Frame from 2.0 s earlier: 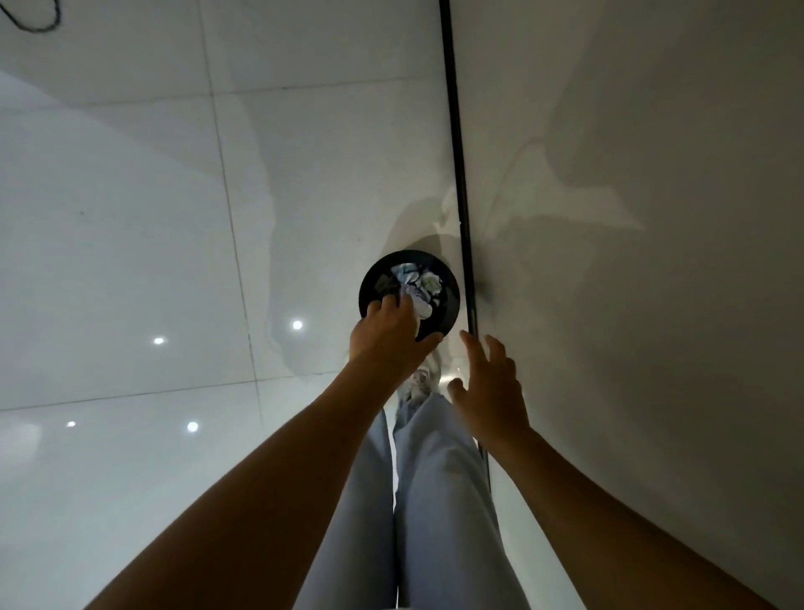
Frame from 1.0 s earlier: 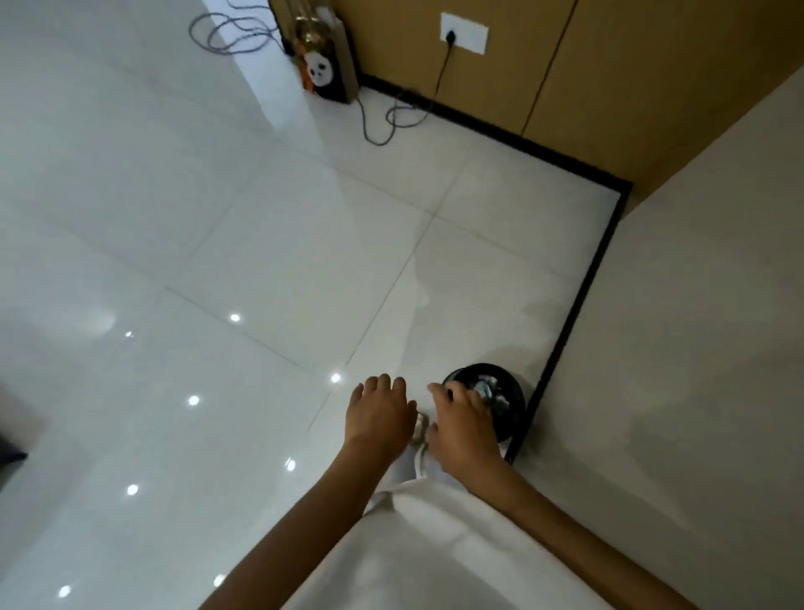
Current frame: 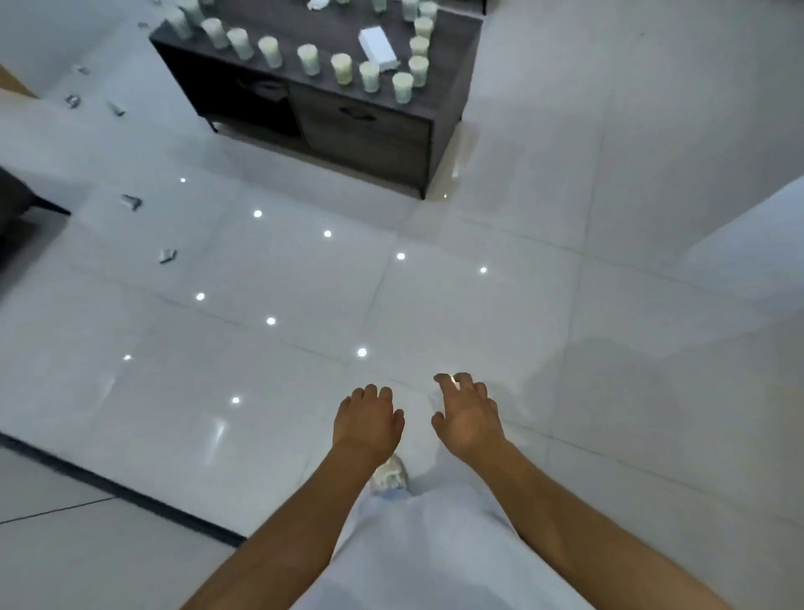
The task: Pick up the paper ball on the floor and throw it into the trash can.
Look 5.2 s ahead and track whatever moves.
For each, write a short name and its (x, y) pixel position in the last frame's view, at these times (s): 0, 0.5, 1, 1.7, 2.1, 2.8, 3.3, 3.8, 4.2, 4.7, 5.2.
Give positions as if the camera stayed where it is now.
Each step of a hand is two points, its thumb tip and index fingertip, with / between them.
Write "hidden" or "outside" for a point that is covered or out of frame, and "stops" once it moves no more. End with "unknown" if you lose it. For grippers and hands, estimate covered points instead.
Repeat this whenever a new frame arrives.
crumpled blue and white paper cup: (167, 255) (167, 255) (167, 255) (167, 255) (167, 255) (167, 255) (164, 258) (107, 214) (37, 164) (26, 166) (89, 199)
left hand: (399, 404)/(385, 393) (271, 293)/(261, 294) (170, 197)/(167, 205) (22, 153)/(22, 166) (2, 133)/(5, 145) (92, 207)/(94, 214) (117, 238)/(120, 242) (101, 211)/(103, 214) (40, 159)/(46, 162) (29, 168)/(28, 167) (89, 199)/(90, 200)
right hand: (439, 411)/(438, 374) (310, 282)/(304, 261) (216, 182)/(208, 169) (69, 135)/(67, 126) (46, 126)/(50, 123) (131, 217)/(130, 215) (167, 263)/(163, 260) (109, 215)/(110, 211) (42, 168)/(41, 161) (65, 166)/(69, 158) (121, 206)/(119, 199)

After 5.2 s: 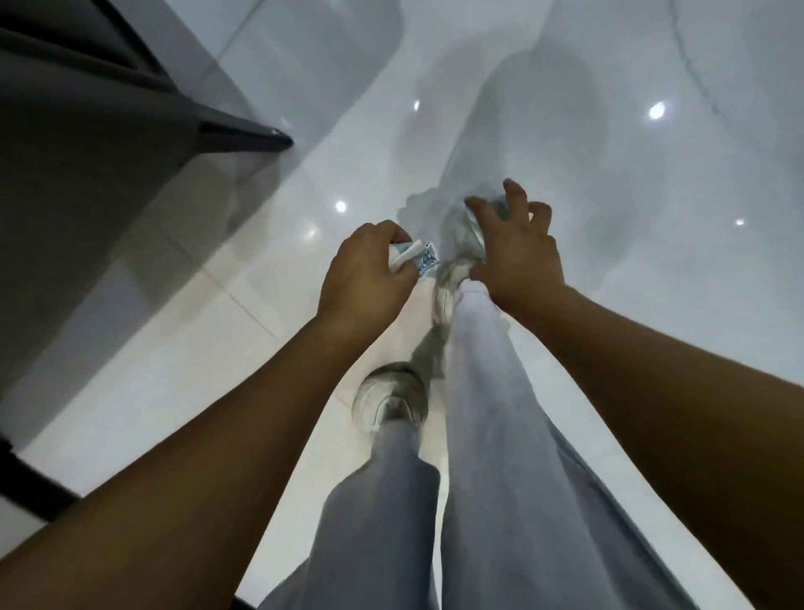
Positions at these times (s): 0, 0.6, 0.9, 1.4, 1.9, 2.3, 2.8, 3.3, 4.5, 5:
crumpled blue and white paper cup: (413, 257) (425, 237) (500, 394) hidden hidden hidden outside outside outside outside
flattened blue and white paper cup: (485, 219) (501, 218) (685, 319) hidden hidden outside outside outside outside outside
left hand: (412, 258)/(409, 248) (420, 240)/(420, 230) (512, 383)/(499, 334) unknown
right hand: (476, 262)/(472, 201) (530, 239)/(508, 199) (718, 456)/(719, 278) unknown

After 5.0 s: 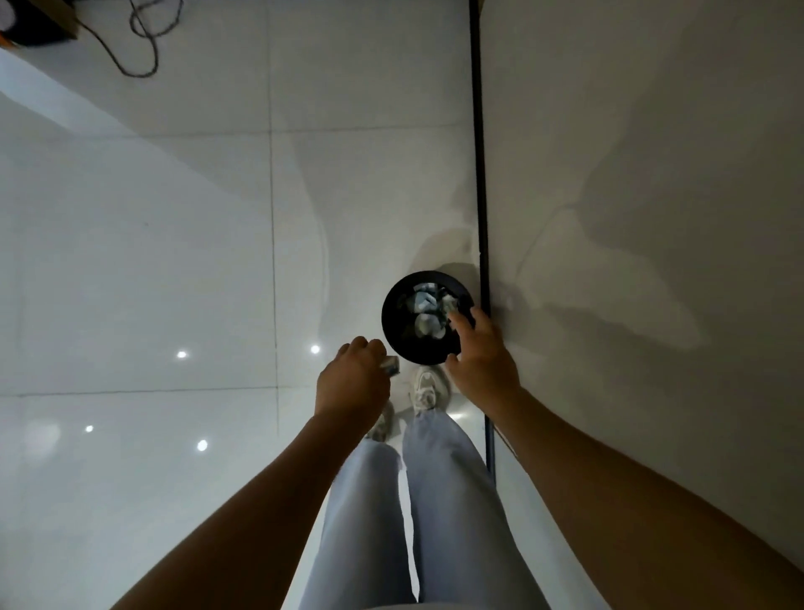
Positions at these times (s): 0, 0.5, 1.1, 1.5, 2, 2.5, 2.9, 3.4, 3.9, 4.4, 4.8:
left hand: (383, 360)/(383, 346) (429, 345)/(419, 327) (205, 597)/(192, 559) outside outside outside outside outside outside outside outside
right hand: (452, 350)/(451, 309) (464, 363)/(470, 323) (245, 559)/(214, 508) outside outside outside outside outside outside outside outside

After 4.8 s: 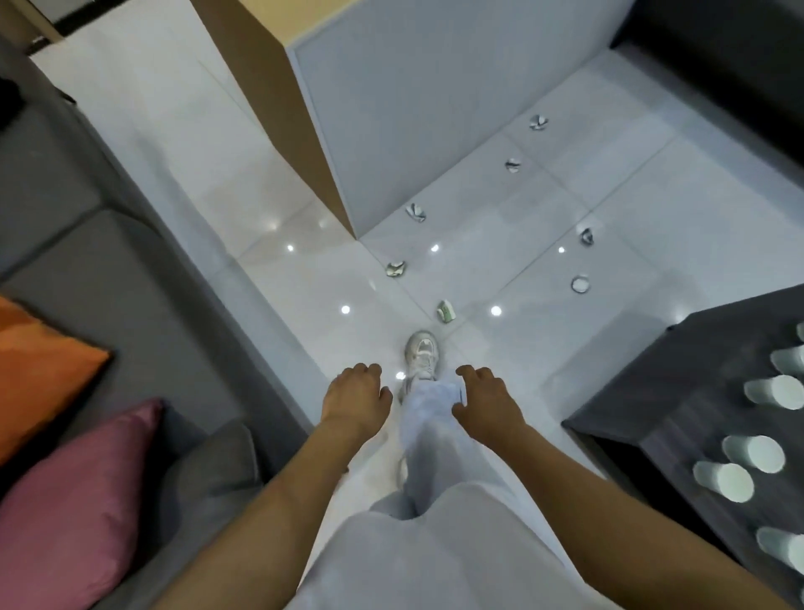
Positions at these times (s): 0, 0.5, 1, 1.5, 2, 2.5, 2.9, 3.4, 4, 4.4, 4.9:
crumpled green and white paper cup: (396, 268) (396, 268) (396, 268) (396, 268) (393, 267) (396, 262) (410, 255) (414, 273) (420, 273) (454, 234) (494, 283)
flattened green and white paper cup: (445, 311) (445, 311) (445, 311) (445, 311) (445, 311) (445, 311) (445, 311) (445, 311) (447, 297) (468, 262) (478, 322)
left hand: (385, 379)/(375, 368) (372, 210)/(367, 212) (360, 197)/(359, 200) (373, 243)/(372, 241) (380, 253)/(381, 249) (390, 260)/(406, 244) (404, 251)/(425, 240) (406, 272)/(418, 265) (412, 275)/(423, 267) (439, 229)/(456, 226) (481, 264)/(509, 272)
right hand: (458, 401)/(460, 370) (429, 228)/(436, 212) (408, 214)/(420, 208) (400, 267)/(407, 260) (396, 272)/(398, 256) (391, 261)/(399, 252) (402, 253)/(417, 244) (439, 305)/(452, 293) (441, 303)/(446, 289) (460, 261)/(477, 253) (462, 325)/(497, 309)

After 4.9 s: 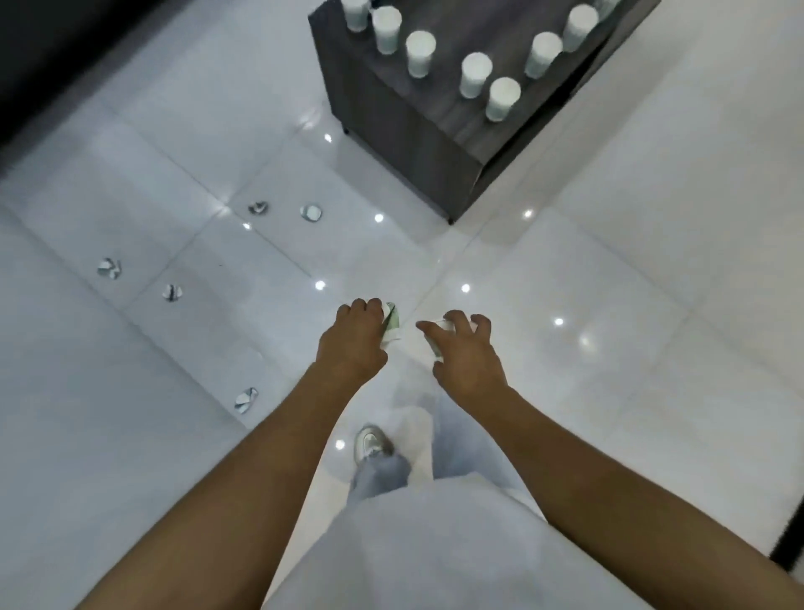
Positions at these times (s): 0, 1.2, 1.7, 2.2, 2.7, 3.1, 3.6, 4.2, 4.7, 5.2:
crumpled green and white paper cup: (391, 322) outside outside outside outside outside outside outside outside hidden
flattened green and white paper cup: (438, 335) outside outside outside outside outside outside outside hidden hidden
left hand: (375, 342)/(376, 307) outside outside outside outside outside outside outside outside outside
right hand: (445, 352)/(420, 315) outside outside outside outside outside outside outside outside outside

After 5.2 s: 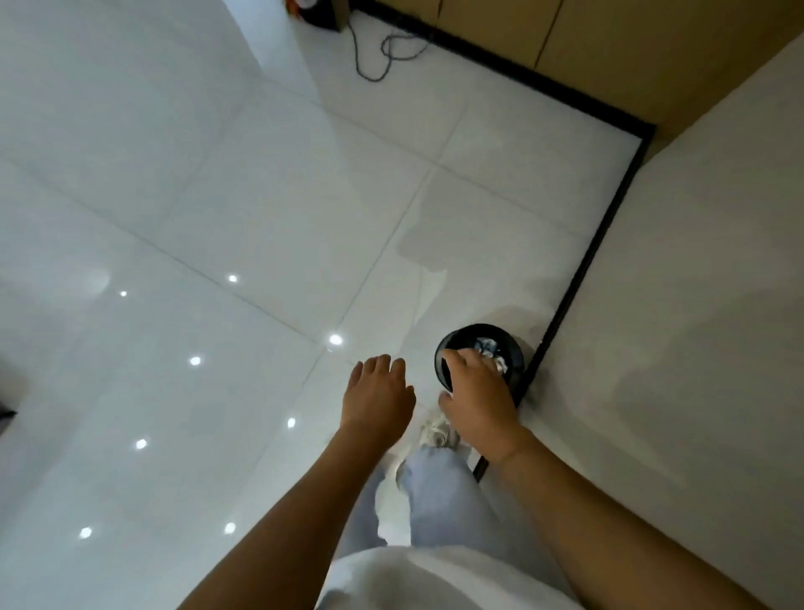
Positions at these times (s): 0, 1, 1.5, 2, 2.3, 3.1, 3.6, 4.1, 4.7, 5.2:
left hand: (411, 380)/(400, 356) outside outside outside outside outside outside outside outside outside
right hand: (443, 385)/(444, 344) outside outside outside outside outside outside outside outside outside

